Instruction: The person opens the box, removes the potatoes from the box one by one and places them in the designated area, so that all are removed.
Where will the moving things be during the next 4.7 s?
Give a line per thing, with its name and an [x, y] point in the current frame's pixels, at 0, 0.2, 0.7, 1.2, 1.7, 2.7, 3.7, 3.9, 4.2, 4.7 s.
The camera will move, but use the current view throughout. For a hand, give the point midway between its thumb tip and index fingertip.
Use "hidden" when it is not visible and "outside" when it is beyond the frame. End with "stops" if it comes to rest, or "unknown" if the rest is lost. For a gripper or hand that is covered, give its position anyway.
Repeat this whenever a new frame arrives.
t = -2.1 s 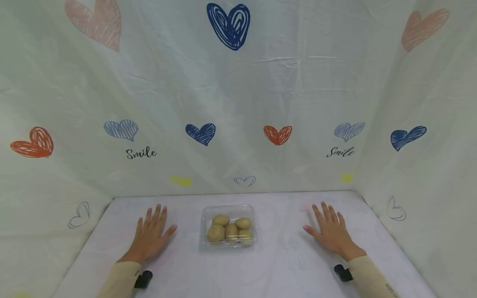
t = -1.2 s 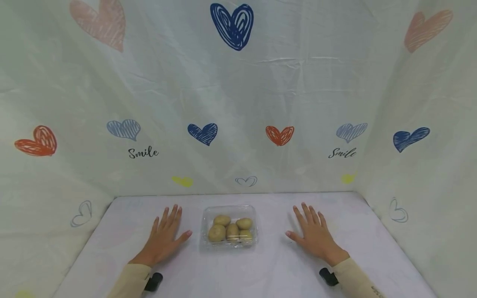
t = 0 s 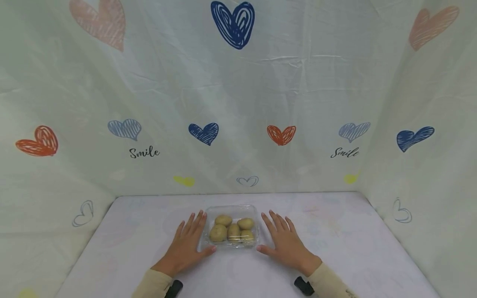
right hand: [258, 232] [252, 235] [245, 232] stops

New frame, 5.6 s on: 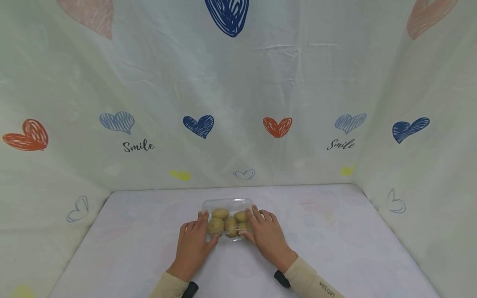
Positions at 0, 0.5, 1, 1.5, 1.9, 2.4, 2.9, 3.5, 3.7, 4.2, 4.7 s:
left hand: [209, 227] [208, 226] [204, 226] [205, 225] [200, 222] [199, 224] stops
right hand: [241, 224] [241, 224] [241, 224] [242, 221] [244, 215] [247, 202] [249, 198] [249, 200] [249, 201] [242, 213] [239, 219]

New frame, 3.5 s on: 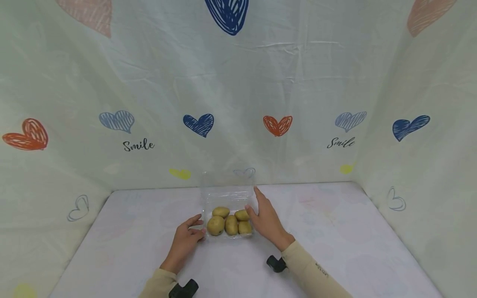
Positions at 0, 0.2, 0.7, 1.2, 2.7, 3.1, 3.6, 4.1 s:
right hand: [249, 198] [249, 200] [243, 211] [239, 218] [237, 218] [238, 218] [238, 217] [240, 211]

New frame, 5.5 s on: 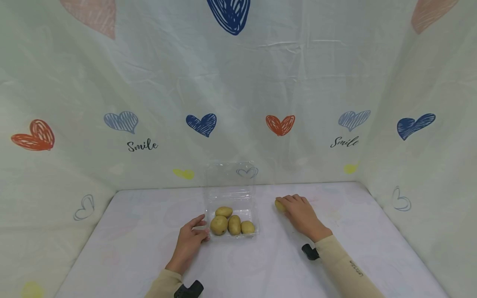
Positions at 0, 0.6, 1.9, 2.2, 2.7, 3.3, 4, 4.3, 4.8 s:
right hand: [280, 209] [283, 211] [276, 213] [276, 211] [266, 210] [244, 220] [240, 227] [240, 227] [242, 223]

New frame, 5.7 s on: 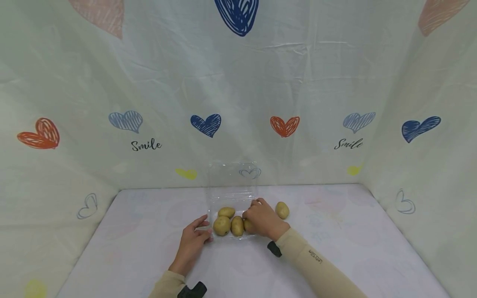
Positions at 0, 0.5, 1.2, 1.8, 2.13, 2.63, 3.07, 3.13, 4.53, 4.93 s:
small yellow potato: [250, 226] [248, 221] [266, 213] [283, 214] [290, 214] [299, 211] [299, 211] [299, 211] [295, 210] [295, 210]
right hand: [246, 227] [243, 223] [261, 215] [278, 216] [287, 216] [294, 213] [295, 212] [295, 212] [289, 211] [277, 212]

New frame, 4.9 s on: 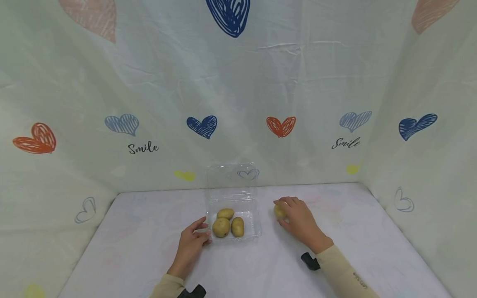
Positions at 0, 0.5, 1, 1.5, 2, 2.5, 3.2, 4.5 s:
oblong yellow potato: [237, 227] [237, 227] [237, 227] [237, 227] [237, 227] [238, 226] [238, 227] [250, 219]
right hand: [275, 213] [257, 216] [245, 220] [239, 224] [236, 227] [235, 230] [233, 231] [245, 222]

